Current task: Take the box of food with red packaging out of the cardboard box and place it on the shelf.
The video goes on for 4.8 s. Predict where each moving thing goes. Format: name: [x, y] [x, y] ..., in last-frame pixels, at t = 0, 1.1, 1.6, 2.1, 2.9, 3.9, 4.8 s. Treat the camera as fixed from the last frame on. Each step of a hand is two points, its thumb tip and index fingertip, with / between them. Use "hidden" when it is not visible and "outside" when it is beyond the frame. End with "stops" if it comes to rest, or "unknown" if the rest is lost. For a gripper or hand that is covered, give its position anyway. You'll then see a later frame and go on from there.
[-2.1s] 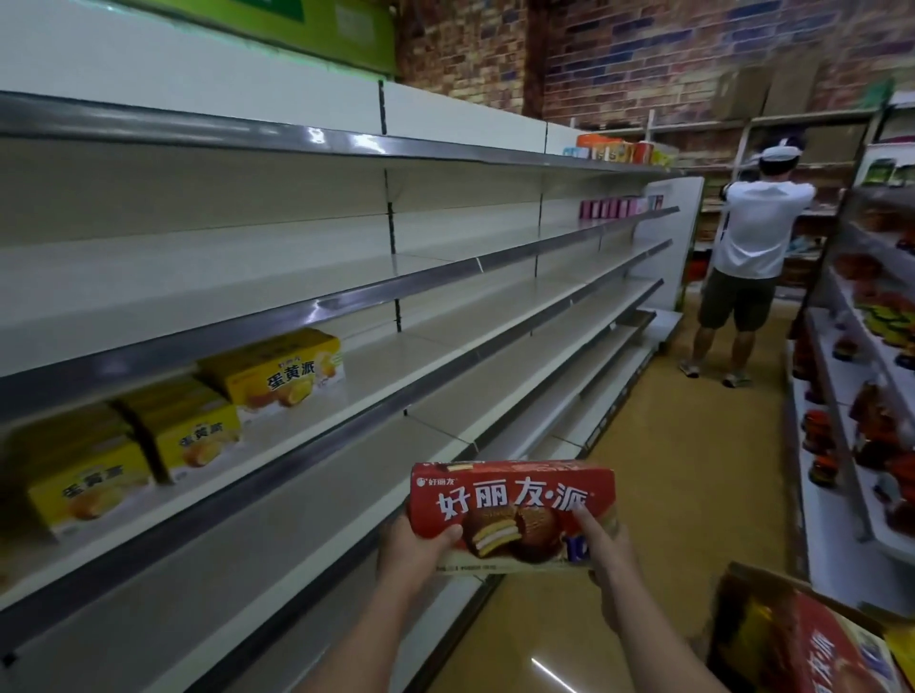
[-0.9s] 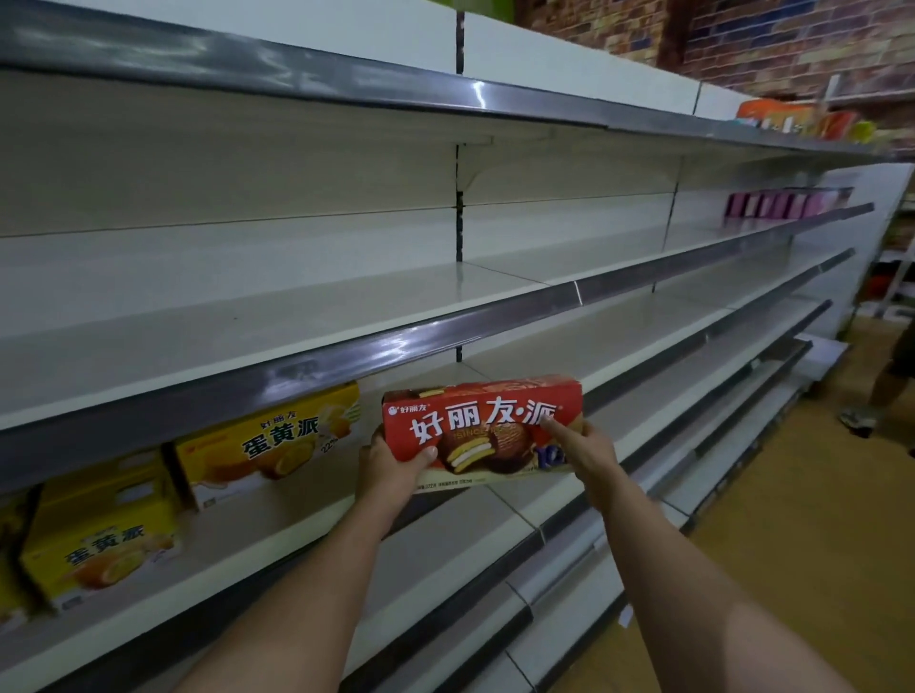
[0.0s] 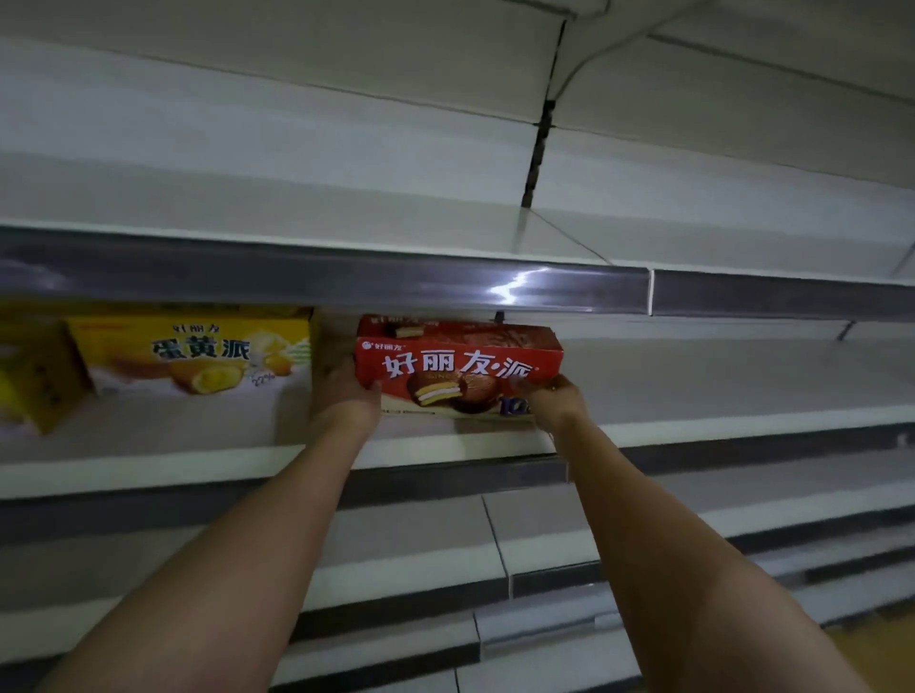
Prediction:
red Choco Pie box: [457, 372] [423, 330] [423, 334] [428, 334] [438, 333] stops
left hand: [376, 375]/[364, 361] [391, 341]/[361, 322] [373, 360]/[343, 335] [365, 360]/[349, 346] outside unknown
right hand: [509, 377]/[525, 375] [474, 342]/[488, 343] [477, 358]/[495, 346] [485, 359]/[485, 369] [383, 632]/[340, 612] unknown

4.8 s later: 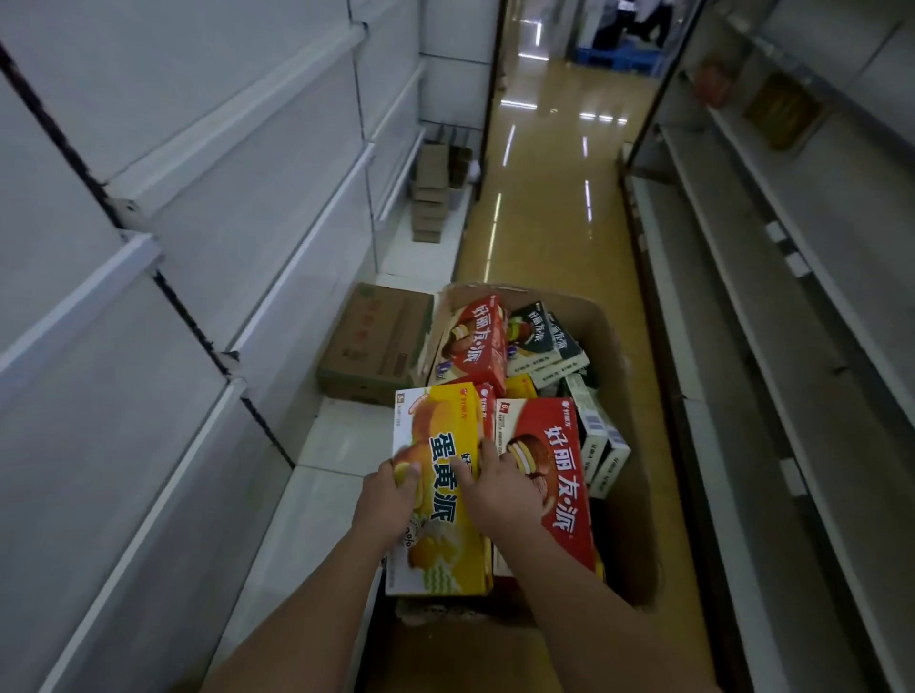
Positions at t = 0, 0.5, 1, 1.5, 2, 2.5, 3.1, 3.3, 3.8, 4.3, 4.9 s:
yellow custard pie box: [439, 489] [447, 487] [510, 457] [735, 469] outside outside outside outside outside outside outside
left hand: [415, 458]/[399, 468] [425, 449]/[411, 455] [478, 400]/[449, 408] [669, 412]/[574, 371] outside outside outside outside outside outside outside
right hand: [453, 453]/[483, 434] [462, 455]/[496, 434] [553, 421]/[552, 426] [804, 518]/[820, 528] outside outside outside outside outside outside outside

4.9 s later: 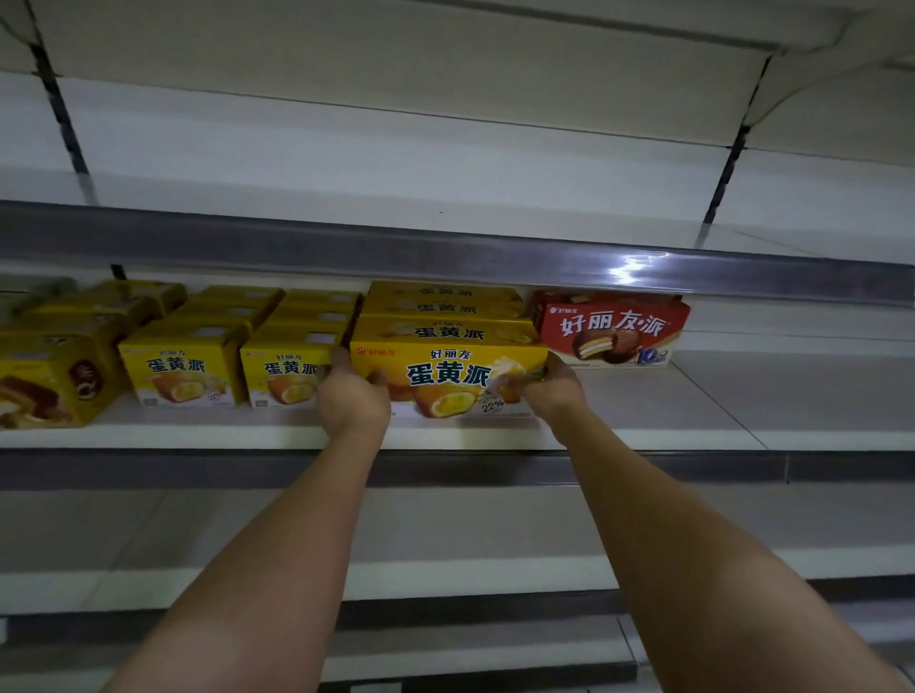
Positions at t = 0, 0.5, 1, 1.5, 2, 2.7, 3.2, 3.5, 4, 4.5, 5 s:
yellow custard pie box: [448, 377] [449, 371] [450, 369] [464, 364] [487, 376] stops
left hand: [378, 371]/[346, 357] [390, 370]/[350, 354] [385, 371]/[360, 364] [393, 379]/[372, 387] [397, 454]/[372, 459] outside unknown
right hand: [493, 379]/[514, 360] [489, 371]/[518, 359] [514, 377]/[542, 366] [530, 383]/[536, 392] [526, 419]/[514, 416] outside unknown

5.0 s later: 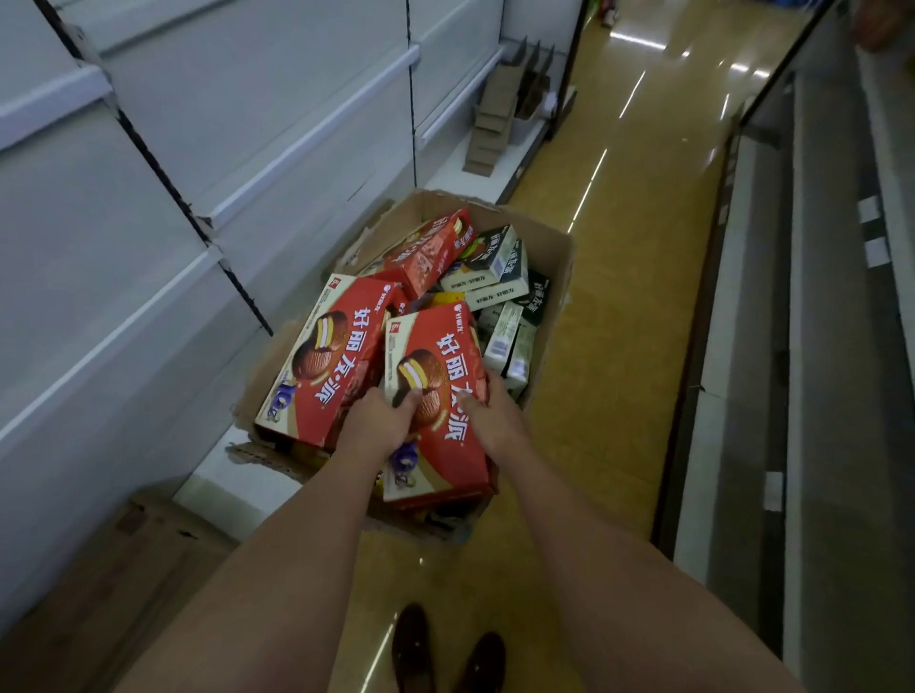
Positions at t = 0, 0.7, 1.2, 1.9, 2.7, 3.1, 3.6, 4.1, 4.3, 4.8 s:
red Choco Pie box: [433, 404] [474, 322] [591, 349] [906, 543] outside outside outside outside outside outside
left hand: [417, 383]/[390, 399] [468, 326]/[491, 366] [557, 285]/[515, 286] outside/[878, 405] outside outside outside outside outside outside
right hand: [457, 383]/[472, 367] [558, 364]/[560, 369] [697, 400]/[695, 384] outside unknown

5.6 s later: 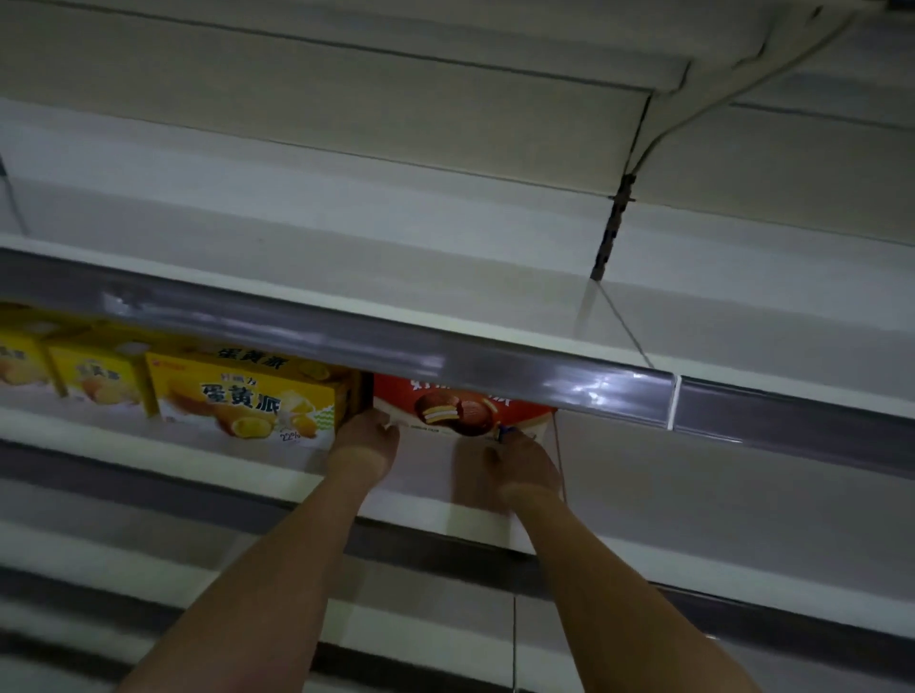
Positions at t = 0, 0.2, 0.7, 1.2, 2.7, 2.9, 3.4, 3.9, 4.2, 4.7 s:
left hand: [385, 422]/[383, 419] [360, 442]/[351, 446] outside/[261, 681] unknown
right hand: [493, 443]/[495, 449] [476, 452]/[472, 462] [412, 534]/[416, 518] outside unknown

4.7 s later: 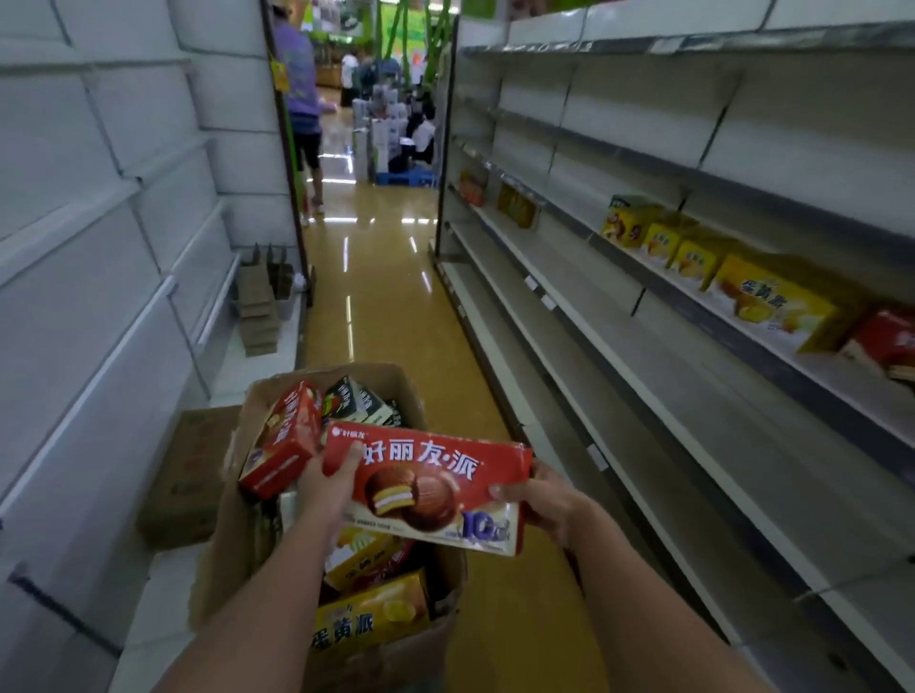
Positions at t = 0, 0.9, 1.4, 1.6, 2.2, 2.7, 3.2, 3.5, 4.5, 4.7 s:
red Choco Pie box: [425, 487] [799, 435] outside outside [910, 384] outside outside outside outside outside
left hand: [360, 444]/[343, 458] [730, 400]/[705, 383] [893, 383]/[846, 362] [899, 363]/[849, 343] [838, 365]/[835, 346] [874, 357]/[850, 332] [880, 361]/[859, 343] [854, 357]/[843, 342] [658, 377]/[650, 384] [571, 399]/[562, 406]
right hand: [488, 504]/[491, 476] [854, 487]/[878, 470] outside outside outside outside outside outside [779, 383]/[771, 389] [689, 395]/[683, 402]

